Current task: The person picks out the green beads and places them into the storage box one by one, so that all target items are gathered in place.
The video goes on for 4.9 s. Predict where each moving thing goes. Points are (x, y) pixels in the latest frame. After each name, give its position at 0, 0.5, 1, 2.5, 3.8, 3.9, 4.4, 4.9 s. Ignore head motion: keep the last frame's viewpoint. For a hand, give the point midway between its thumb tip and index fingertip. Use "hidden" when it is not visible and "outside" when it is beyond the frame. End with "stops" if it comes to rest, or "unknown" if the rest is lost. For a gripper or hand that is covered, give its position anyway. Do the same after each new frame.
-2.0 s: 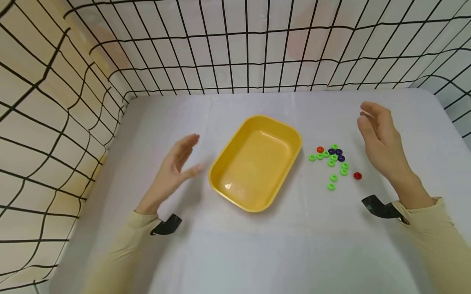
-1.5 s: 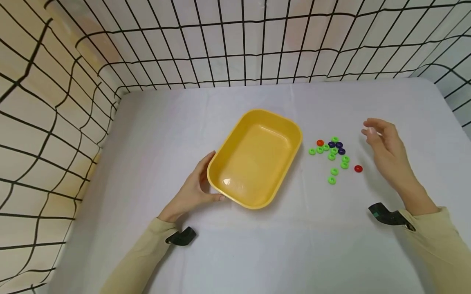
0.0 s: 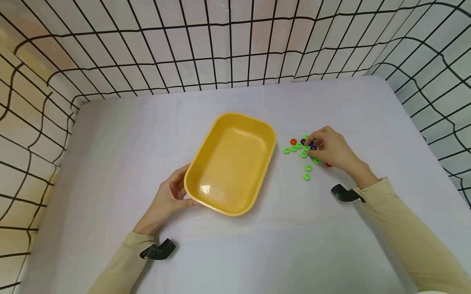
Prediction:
green ring bead: (306, 149) (307, 148) (232, 138) stops
right hand: (310, 150) (309, 150) (311, 132) (233, 132) (244, 117) (257, 113) (312, 134) (310, 137)

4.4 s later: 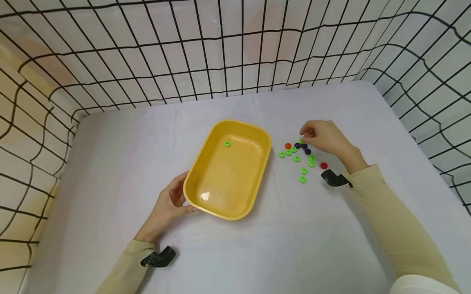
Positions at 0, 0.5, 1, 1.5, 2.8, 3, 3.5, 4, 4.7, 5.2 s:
green ring bead: (300, 141) (300, 141) (299, 140) (299, 142) hidden hidden hidden (224, 153) stops
right hand: (304, 138) (303, 140) (302, 141) (302, 141) (224, 141) (222, 145) (226, 146) (227, 145) (297, 157) (308, 174)

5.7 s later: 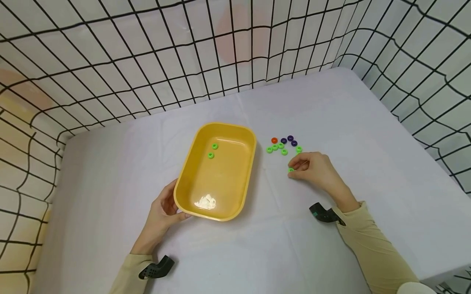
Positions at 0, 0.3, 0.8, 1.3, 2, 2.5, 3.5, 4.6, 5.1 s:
green ring bead: (291, 171) (291, 170) (291, 171) (291, 171) (274, 149) (205, 158) hidden (207, 168) (207, 168)
right hand: (292, 171) (293, 172) (294, 172) (293, 173) (275, 151) (214, 157) (211, 161) (256, 151) (287, 160)

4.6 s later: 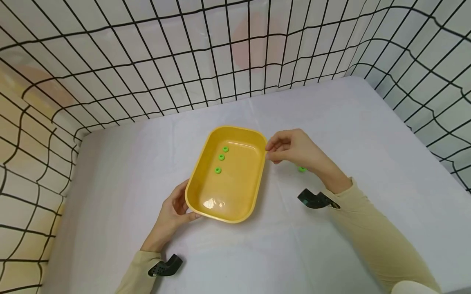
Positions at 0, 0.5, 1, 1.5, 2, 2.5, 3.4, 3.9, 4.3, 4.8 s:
green ring bead: (302, 169) (302, 168) (302, 168) (303, 167) (302, 167) (303, 168) (291, 152) (224, 151) hidden hidden
right hand: (269, 155) (299, 166) (303, 167) (305, 166) (305, 167) (305, 168) (291, 153) (226, 153) (210, 171) (214, 180)

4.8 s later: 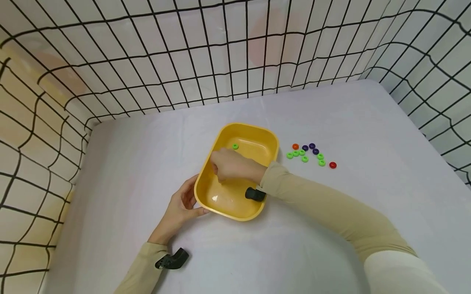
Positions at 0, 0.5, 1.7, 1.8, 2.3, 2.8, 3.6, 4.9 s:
green ring bead: (322, 163) (322, 163) (322, 163) (322, 163) (322, 163) (323, 161) (325, 161) (300, 141)
right hand: (224, 177) (226, 175) (309, 158) (316, 162) (329, 163) (328, 162) (327, 164) (303, 144)

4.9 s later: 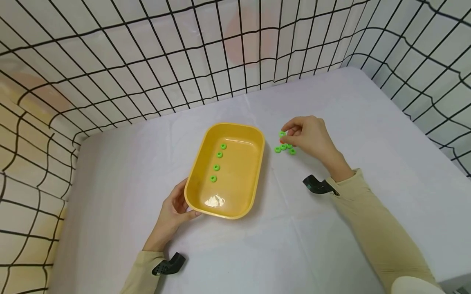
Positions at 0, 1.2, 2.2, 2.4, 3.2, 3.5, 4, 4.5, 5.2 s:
green ring bead: (283, 134) (202, 180) (205, 192) stops
right hand: (285, 136) (205, 182) (210, 193) (209, 193) (224, 165) (258, 162) (292, 141) (306, 139) (308, 146)

